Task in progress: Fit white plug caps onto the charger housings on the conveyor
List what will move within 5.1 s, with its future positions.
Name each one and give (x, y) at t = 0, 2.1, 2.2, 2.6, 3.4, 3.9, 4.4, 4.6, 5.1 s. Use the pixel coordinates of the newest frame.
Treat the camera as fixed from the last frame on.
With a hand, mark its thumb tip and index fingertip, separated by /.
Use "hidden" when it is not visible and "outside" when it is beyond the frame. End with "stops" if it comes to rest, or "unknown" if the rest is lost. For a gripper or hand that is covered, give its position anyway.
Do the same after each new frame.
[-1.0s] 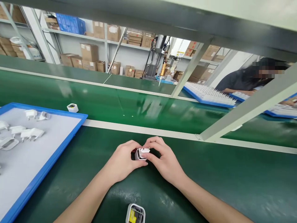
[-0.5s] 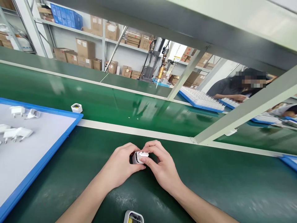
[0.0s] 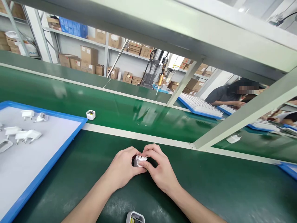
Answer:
white charger housing: (139, 162) hidden hidden (206, 133) (206, 133) (206, 133) hidden hidden hidden
white plug cap: (142, 159) hidden hidden (209, 131) (209, 131) (209, 131) hidden hidden hidden
white charger housing: (91, 115) hidden (145, 194) (160, 178) (168, 173) (141, 161) (135, 166) stops
white plug cap: hidden hidden hidden hidden (148, 152) (140, 161) stops
circuit board with yellow transformer: (91, 113) hidden (147, 193) (162, 178) (170, 172) hidden hidden hidden hidden
left hand: (145, 167)/(142, 162) (98, 130)/(100, 127) (66, 137)/(67, 135) (43, 154)/(37, 143) (143, 165)/(141, 153) (139, 172)/(133, 166) (141, 171)/(133, 164) stops

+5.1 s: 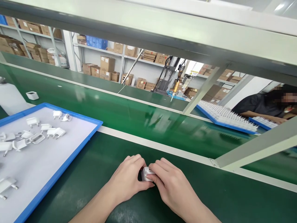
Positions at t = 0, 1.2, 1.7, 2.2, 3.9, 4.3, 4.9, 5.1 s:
white charger housing: (147, 175) (148, 177) (149, 162) (144, 166) (149, 171) (141, 156) (147, 169) (146, 169)
white plug cap: (149, 172) (151, 176) (150, 170) (148, 164) (166, 151) (161, 159) (153, 173) (154, 174)
circuit board with yellow transformer: hidden hidden hidden hidden (150, 173) (141, 156) (147, 169) (147, 169)
left hand: (152, 182)/(142, 176) (155, 184)/(150, 181) (157, 172)/(155, 160) (154, 174)/(152, 167) (154, 182)/(150, 173) (148, 166)/(145, 154) (147, 174)/(151, 161) (146, 173)/(150, 163)

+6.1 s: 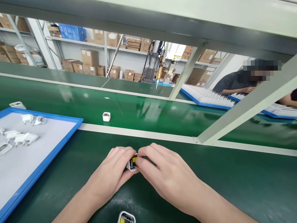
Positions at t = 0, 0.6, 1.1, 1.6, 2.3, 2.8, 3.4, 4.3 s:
white charger housing: (133, 163) (137, 175) (138, 177) (135, 176) (135, 178) (135, 172) (135, 182) (137, 182)
circuit board with yellow transformer: (133, 162) (139, 176) (139, 177) (137, 177) (137, 179) (137, 171) (139, 184) (143, 180)
left hand: (135, 166)/(139, 156) (140, 179)/(146, 170) (141, 182)/(144, 178) (139, 181)/(143, 173) (139, 182)/(141, 177) (139, 177)/(142, 166) (138, 186)/(140, 183) (138, 188)/(143, 175)
right hand: (142, 163)/(140, 168) (149, 177)/(149, 177) (146, 182)/(155, 184) (146, 178)/(148, 181) (143, 179)/(146, 180) (147, 171)/(146, 180) (144, 187)/(147, 187) (148, 188)/(152, 185)

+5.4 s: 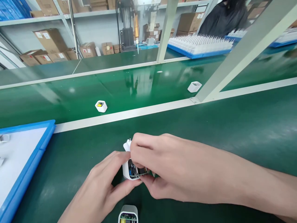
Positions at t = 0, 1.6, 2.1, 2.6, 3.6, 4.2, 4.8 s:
white charger housing: (131, 170) hidden hidden hidden (111, 156) (114, 150) (113, 149)
circuit board with yellow transformer: (138, 170) hidden hidden hidden (112, 148) (121, 141) (115, 144)
white charger housing: (194, 87) (194, 87) (194, 87) (249, 82) (162, 123) stops
white charger housing: (101, 106) (137, 101) (152, 126) stops
right hand: (149, 171)/(150, 171) (136, 105)/(139, 100) (225, 88)/(220, 87) (239, 89)/(234, 85) (116, 144)/(115, 150) (124, 137)/(124, 143) (120, 142)/(120, 146)

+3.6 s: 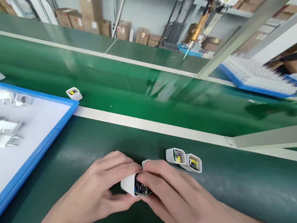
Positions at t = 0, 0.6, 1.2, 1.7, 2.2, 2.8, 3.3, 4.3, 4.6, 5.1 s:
white charger housing: (131, 185) (137, 179) (137, 179) (136, 180) (138, 179) (140, 182) (139, 181) (132, 176) (130, 178) (110, 167)
circuit board with yellow transformer: (142, 185) (152, 178) (144, 177) (137, 182) (147, 176) (148, 177) (139, 179) (134, 175) (133, 178) (110, 165)
white charger housing: (74, 94) (74, 94) (74, 94) (74, 94) (74, 94) (74, 94) (74, 94) (154, 108) (137, 100) (131, 111)
white charger housing: hidden hidden (86, 91) (86, 91) (86, 91) (86, 91) (86, 91) (86, 91) (86, 91) (112, 113)
left hand: (135, 190)/(143, 178) (140, 189)/(146, 170) (144, 193)/(146, 171) (144, 194)/(146, 172) (144, 196)/(147, 172) (146, 199)/(151, 172) (145, 195)/(148, 172) (135, 198)/(136, 170) (137, 202)/(137, 171) (115, 184)/(116, 159)
right hand: (152, 188)/(142, 185) (159, 174)/(154, 181) (150, 177)/(150, 184) (158, 185)/(156, 193) (151, 172)/(152, 186) (150, 169)/(153, 180) (152, 174)/(151, 181) (156, 104)/(148, 104) (128, 102)/(125, 90) (119, 119)/(116, 107)

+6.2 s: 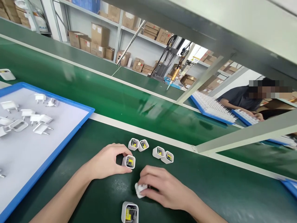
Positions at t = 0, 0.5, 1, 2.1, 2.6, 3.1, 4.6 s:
white charger housing: (129, 162) (129, 163) (128, 163) hidden (170, 122) (179, 124) (179, 124)
white plug cap: (141, 190) (134, 161) (132, 161) hidden (174, 120) (183, 122) (183, 122)
white charger housing: (168, 157) (168, 157) (168, 157) (168, 157) (168, 157) (169, 154) (161, 185)
white charger housing: (159, 152) (159, 152) (159, 152) (159, 152) (159, 152) (160, 149) (149, 187)
left hand: (130, 169)/(132, 161) (133, 171)/(131, 163) (133, 172)/(131, 162) (134, 165)/(136, 159) (137, 154)/(137, 149) (63, 101)/(59, 96) (156, 188)/(152, 182)
right hand: (141, 191)/(139, 188) (133, 162)/(133, 161) (133, 162)/(134, 168) unknown

